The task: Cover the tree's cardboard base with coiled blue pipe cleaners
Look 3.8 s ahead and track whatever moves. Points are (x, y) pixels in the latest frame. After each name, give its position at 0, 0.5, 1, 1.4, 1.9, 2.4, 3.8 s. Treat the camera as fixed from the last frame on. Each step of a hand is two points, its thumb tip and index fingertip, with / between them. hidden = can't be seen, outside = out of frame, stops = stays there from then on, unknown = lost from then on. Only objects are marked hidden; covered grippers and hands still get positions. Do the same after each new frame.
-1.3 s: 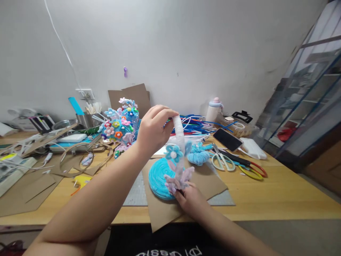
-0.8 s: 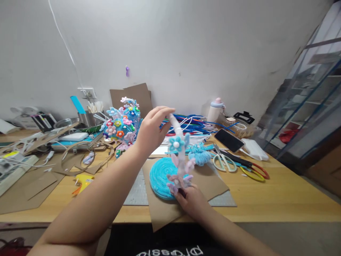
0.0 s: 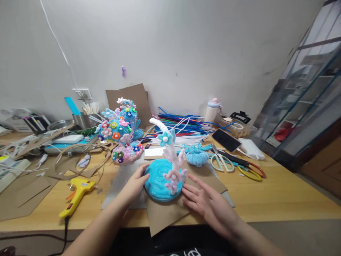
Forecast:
light blue pipe cleaner shell: (197, 155) (197, 155) (197, 155) (197, 155) (197, 155) (197, 155) (200, 177)
left hand: (151, 168)/(152, 163) (144, 200)/(139, 184) (157, 192)/(155, 184) (195, 217)/(189, 203) (194, 228)/(195, 198) unknown
right hand: (195, 178)/(187, 173) (192, 162)/(184, 159) (203, 180)/(211, 199) (209, 177)/(211, 204) (193, 189)/(195, 217) (193, 178)/(185, 174) (209, 187)/(208, 170)

